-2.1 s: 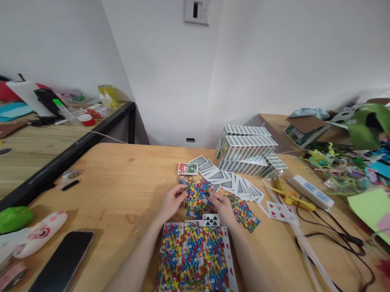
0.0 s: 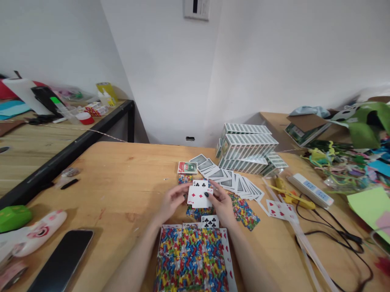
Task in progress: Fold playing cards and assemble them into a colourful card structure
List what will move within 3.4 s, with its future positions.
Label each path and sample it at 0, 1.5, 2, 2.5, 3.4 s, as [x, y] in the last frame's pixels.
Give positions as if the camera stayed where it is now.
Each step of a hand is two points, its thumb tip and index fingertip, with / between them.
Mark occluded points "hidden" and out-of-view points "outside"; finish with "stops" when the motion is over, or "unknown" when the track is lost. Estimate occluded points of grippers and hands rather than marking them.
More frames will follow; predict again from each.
left hand: [187, 197]/[192, 186] [191, 193]/[188, 202] [193, 194]/[191, 201] stops
right hand: [209, 195]/[209, 183] [206, 194]/[203, 197] stops

